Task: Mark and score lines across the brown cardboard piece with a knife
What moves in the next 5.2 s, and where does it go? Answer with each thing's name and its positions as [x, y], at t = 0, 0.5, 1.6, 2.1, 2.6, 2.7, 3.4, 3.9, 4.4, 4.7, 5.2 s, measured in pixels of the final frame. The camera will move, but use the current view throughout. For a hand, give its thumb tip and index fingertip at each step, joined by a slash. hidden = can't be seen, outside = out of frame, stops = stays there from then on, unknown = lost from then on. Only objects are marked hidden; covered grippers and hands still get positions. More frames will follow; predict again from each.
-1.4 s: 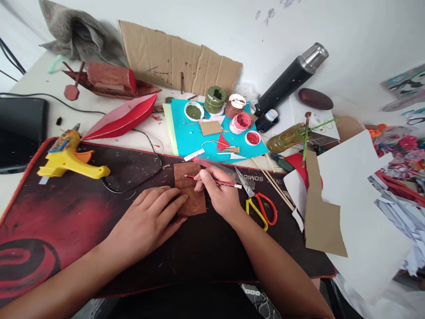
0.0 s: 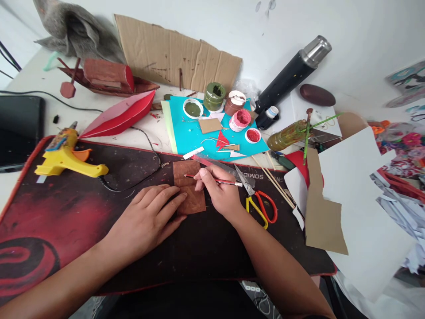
red pencil: [214, 180] [214, 180] [214, 180] [214, 181] [225, 179] [229, 178] [241, 178] [232, 177] [236, 177] [240, 187] [225, 177]
right hand: [200, 168]/[195, 181] [200, 168]/[195, 182] [200, 169]/[195, 183] [201, 170]/[196, 183] [216, 164]/[207, 177] [220, 163]/[211, 175] [229, 171]/[225, 164] [225, 174]/[220, 167] [228, 172]/[224, 167] [225, 177]/[221, 179] [211, 168]/[205, 173]

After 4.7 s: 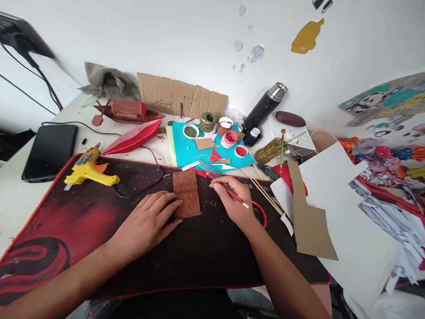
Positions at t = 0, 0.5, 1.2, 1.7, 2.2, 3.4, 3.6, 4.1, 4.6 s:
red pencil: [228, 191] [215, 183] stops
right hand: [215, 182]/[212, 185] [204, 175]/[200, 181] [202, 172]/[199, 183] stops

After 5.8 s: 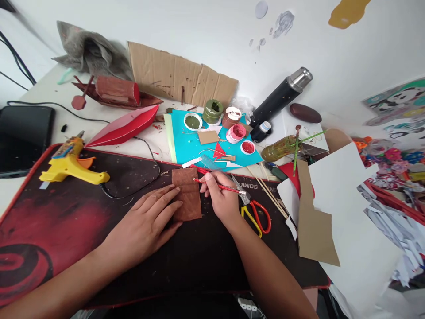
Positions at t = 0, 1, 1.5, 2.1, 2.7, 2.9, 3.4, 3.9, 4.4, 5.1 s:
red pencil: [218, 186] [218, 186] [217, 185] [211, 195] [209, 193] [214, 192] [218, 191] [218, 191] [228, 184] [233, 184]
right hand: [207, 173]/[200, 184] [205, 172]/[199, 183] [204, 172]/[199, 183] [196, 184]/[193, 196] [192, 184]/[187, 193] [199, 180]/[195, 192] [205, 178]/[199, 190] [204, 178]/[201, 191] [215, 173]/[208, 177] [219, 181]/[220, 173]

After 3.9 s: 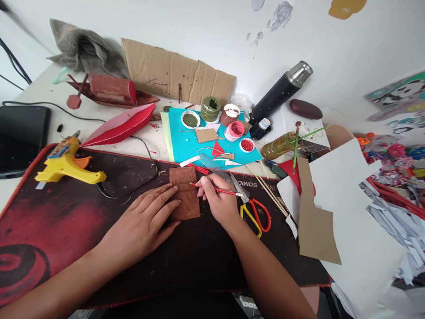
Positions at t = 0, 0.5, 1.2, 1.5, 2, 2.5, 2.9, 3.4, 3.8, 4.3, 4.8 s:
red pencil: [216, 190] [226, 182] [232, 182] [228, 183] [238, 189] [216, 206] [213, 210] stops
clear plastic ruler: [216, 168] [216, 168] [217, 171] [217, 170] [219, 166] [189, 196] [188, 203] stops
left hand: [176, 218]/[181, 202] [175, 216]/[180, 200] [169, 219]/[180, 211] [170, 216]/[178, 209] [168, 222]/[181, 214] [164, 224]/[181, 218] [168, 221]/[185, 210] [167, 223]/[186, 210] [169, 223]/[180, 212] stops
right hand: [202, 177]/[199, 190] [213, 171]/[206, 176] [218, 179]/[218, 171] [218, 180]/[216, 173] [226, 178]/[224, 173] [206, 201]/[199, 197] [205, 205]/[196, 201] [207, 203]/[197, 198] stops

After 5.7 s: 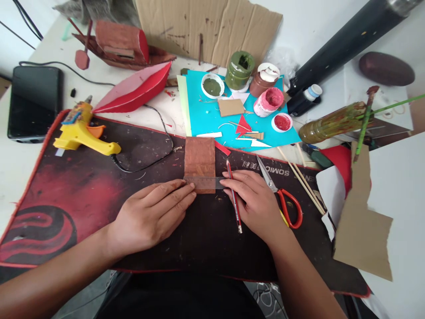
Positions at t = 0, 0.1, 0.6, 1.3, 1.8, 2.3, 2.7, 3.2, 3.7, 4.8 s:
red pencil: [234, 195] [234, 195] [235, 196] [234, 195] [232, 204] [229, 213] [257, 211] [247, 199] [244, 200] [243, 200]
clear plastic ruler: [205, 183] [205, 183] [204, 183] [204, 183] [201, 190] [202, 200] [208, 203] [206, 200] stops
left hand: [183, 204]/[196, 194] [183, 205]/[196, 194] [183, 205]/[197, 195] [184, 204]/[195, 195] [184, 212]/[193, 204] [185, 218]/[196, 210] stops
right hand: [227, 187]/[218, 183] [227, 187]/[217, 183] [227, 188]/[217, 182] [227, 188]/[217, 181] [225, 195]/[216, 191] [220, 206]/[212, 201] [237, 199]/[225, 200] [229, 185]/[221, 192] [225, 185]/[218, 196] [224, 185]/[218, 195]

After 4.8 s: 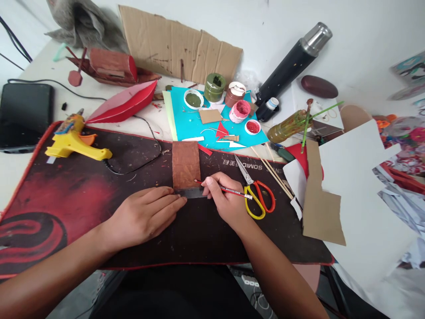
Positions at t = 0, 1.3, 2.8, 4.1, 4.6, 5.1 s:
red pencil: [223, 189] [222, 186] [218, 205] [221, 208] [224, 208] [240, 192]
clear plastic ruler: [191, 193] [192, 193] [191, 196] [189, 200] [188, 201] [202, 183]
left hand: [174, 208]/[185, 202] [174, 208]/[184, 201] [172, 195]/[186, 185] [173, 205]/[172, 195] [167, 202]/[162, 199] [173, 192]/[180, 183]
right hand: [207, 177]/[202, 188] [205, 176]/[201, 183] [206, 199]/[200, 192] [209, 200]/[204, 198] [208, 200]/[205, 199] [224, 184]/[222, 183]

